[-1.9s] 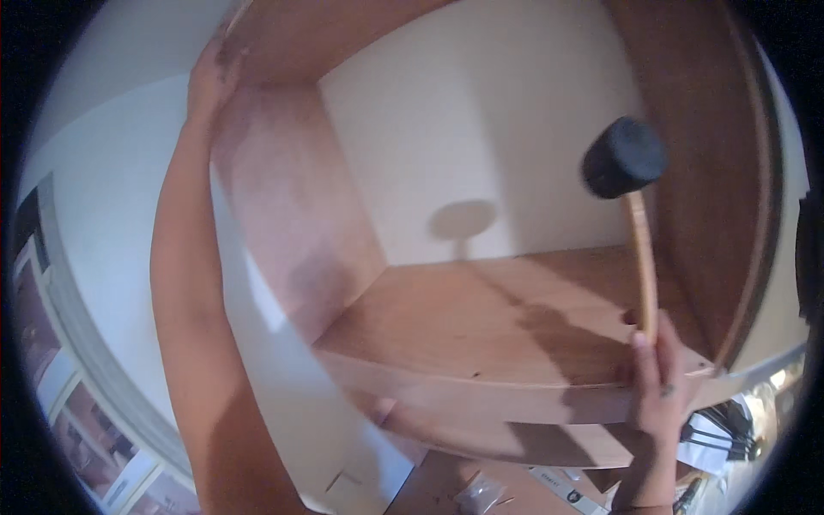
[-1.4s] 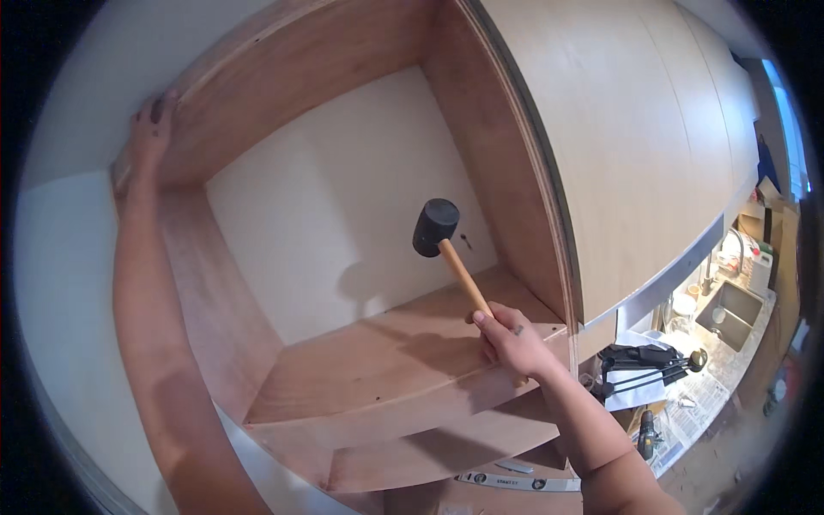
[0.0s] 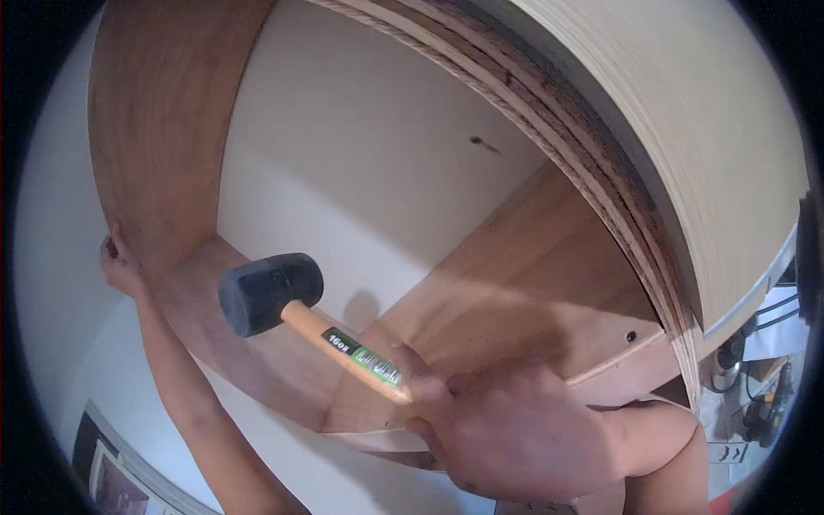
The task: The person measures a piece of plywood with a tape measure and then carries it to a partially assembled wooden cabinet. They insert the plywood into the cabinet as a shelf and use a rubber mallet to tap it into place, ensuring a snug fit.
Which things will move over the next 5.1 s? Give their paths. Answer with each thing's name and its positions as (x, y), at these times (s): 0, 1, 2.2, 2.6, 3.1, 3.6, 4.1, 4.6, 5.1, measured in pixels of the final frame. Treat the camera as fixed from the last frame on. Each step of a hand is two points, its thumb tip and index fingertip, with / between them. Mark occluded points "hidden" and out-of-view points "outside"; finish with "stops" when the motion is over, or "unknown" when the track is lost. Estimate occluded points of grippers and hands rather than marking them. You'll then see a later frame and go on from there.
black rubber mallet with wooden handle: (309, 324) (331, 323) hidden hidden hidden (197, 76) (326, 148) (295, 27) (315, 58)
plywood shelf board: (174, 97) (168, 173) (149, 153) (146, 175) (164, 164) (184, 192) (188, 165) (174, 144) (186, 151)
left hand: (116, 224)/(115, 236) (122, 217)/(117, 229) (126, 192)/(122, 195) (120, 204)/(112, 206) (138, 198)/(120, 196) (153, 218)/(138, 210) (173, 233)/(157, 226) (152, 216)/(138, 212) (149, 209)/(134, 207)
right hand: (436, 426)/(423, 357) (447, 433)/(441, 360) unknown

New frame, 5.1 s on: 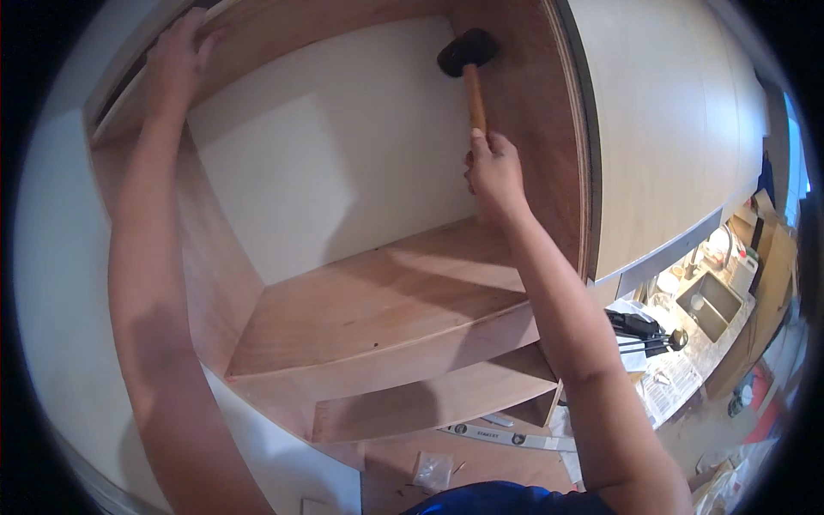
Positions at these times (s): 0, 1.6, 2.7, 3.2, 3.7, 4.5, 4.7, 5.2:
black rubber mallet with wooden handle: (472, 82) outside (589, 41) (585, 73) (647, 155) (726, 333) (738, 341) (731, 310)
plywood shelf board: (303, 23) (318, 7) (188, 104) (204, 92) (294, 35) (317, 10) (324, 12) (318, 6)
left hand: (214, 31)/(201, 13) (217, 34)/(209, 12) (211, 29)/(192, 13) (232, 20)/(212, 8) (207, 28)/(201, 11) (205, 29)/(184, 16) (204, 30)/(182, 19) (208, 35)/(188, 19)
right hand: (474, 134)/(472, 128) (535, 36)/(538, 41) (594, 51)/(591, 31) (606, 84)/(597, 70) (592, 223)/(583, 186) (566, 491)/(633, 306) (562, 487)/(623, 305) (642, 386)/(619, 278)

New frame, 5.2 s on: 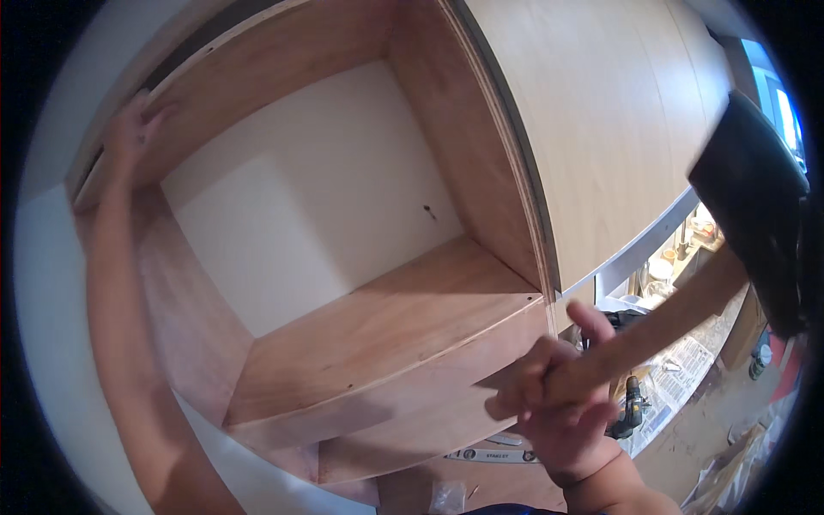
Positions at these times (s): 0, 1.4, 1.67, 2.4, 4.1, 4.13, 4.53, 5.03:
black rubber mallet with wooden handle: (702, 296) (484, 136) (484, 165) (555, 189) (591, 223) (599, 202) (581, 204) (562, 193)
plywood shelf board: (257, 67) hidden hidden (256, 50) (189, 120) (190, 114) (254, 50) (251, 51)
right hand: (594, 404)/(565, 288) (494, 220)/(487, 202) (483, 237)/(472, 217) (532, 252)/(511, 220) (571, 268)/(557, 249) (565, 265)/(550, 245) (547, 263)/(530, 224) (539, 248)/(519, 220)

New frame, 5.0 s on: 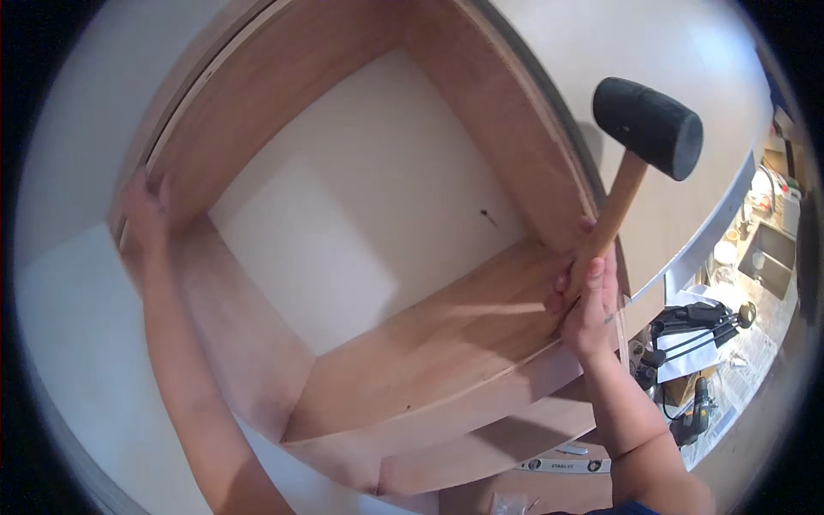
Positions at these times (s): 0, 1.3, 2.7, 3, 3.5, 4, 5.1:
black rubber mallet with wooden handle: (624, 187) hidden (640, 191) (658, 197) (596, 450) (556, 500) (553, 30)
plywood shelf board: (277, 75) (210, 188) (282, 76) (279, 80) (275, 85) (272, 82) (244, 139)
right hand: (604, 254)/(581, 221) (645, 260)/(640, 247) (615, 262)/(589, 224) (633, 269)/(602, 226) (603, 476)/(592, 474) (583, 513)/(582, 505) (597, 124)/(563, 117)

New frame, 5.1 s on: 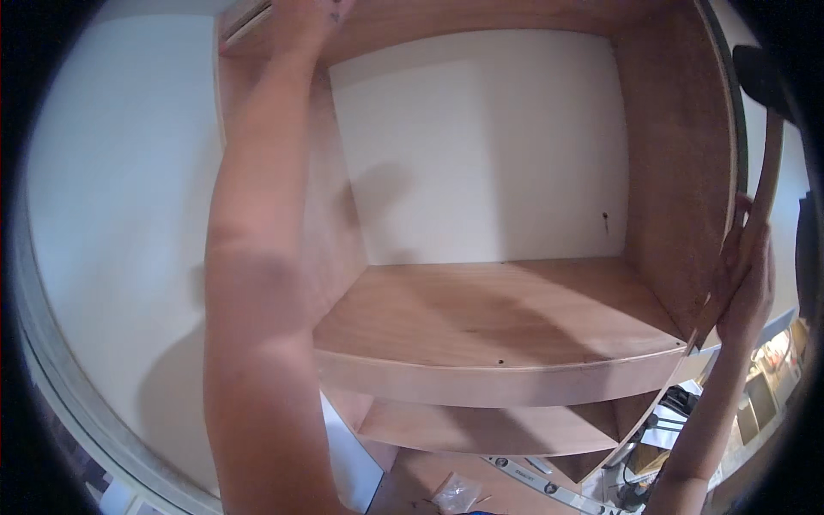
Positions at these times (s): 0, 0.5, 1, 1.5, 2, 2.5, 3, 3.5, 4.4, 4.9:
black rubber mallet with wooden handle: (771, 154) (759, 117) (763, 158) (709, 196) (732, 152) (720, 43) (713, 50) (725, 72) (695, 74) (659, 39)
plywood shelf board: (463, 15) (468, 18) (468, 14) outside outside outside outside outside outside outside
right hand: (764, 227)/(743, 203) (760, 166)/(742, 147) (748, 224)/(725, 200) (696, 253)/(670, 238) (723, 215)/(697, 214) (722, 67)/(702, 77) (711, 63)/(691, 73) (721, 106)/(700, 120) (694, 121)/(677, 141) (652, 67)/(640, 87)

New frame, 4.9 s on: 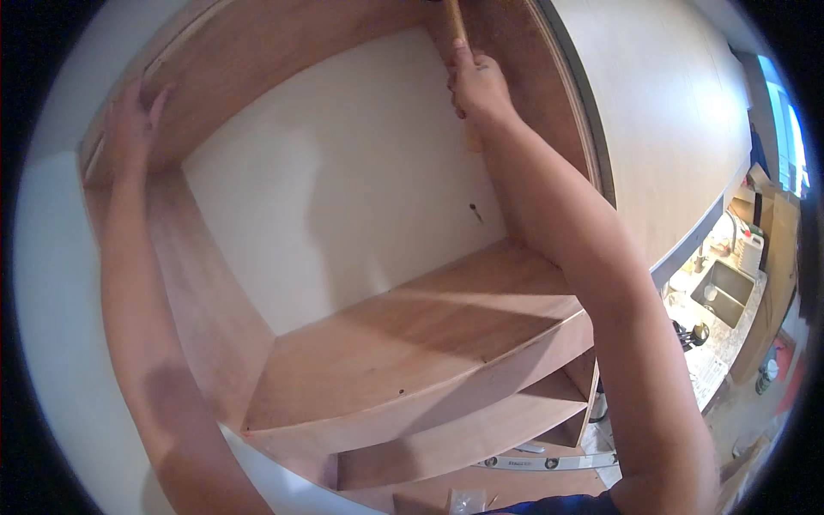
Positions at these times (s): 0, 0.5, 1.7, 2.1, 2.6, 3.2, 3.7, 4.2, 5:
black rubber mallet with wooden handle: (455, 15) (497, 13) hidden hidden outside outside outside (579, 21) outside
plywood shelf board: (277, 41) (297, 28) (251, 85) (257, 77) (276, 44) (273, 48) (271, 44) (282, 39) (273, 50)
left hand: (166, 87)/(140, 80) (166, 94)/(137, 85) (149, 117)/(110, 100) (152, 114)/(114, 96) (138, 117)/(112, 96) (140, 113)/(117, 95) (140, 114)/(116, 98) (139, 119)/(116, 113) (140, 127)/(117, 115)
right hand: (452, 48)/(448, 73) (504, 65)/(489, 96) outside outside/(511, 2) outside outside/(529, 4) outside unknown

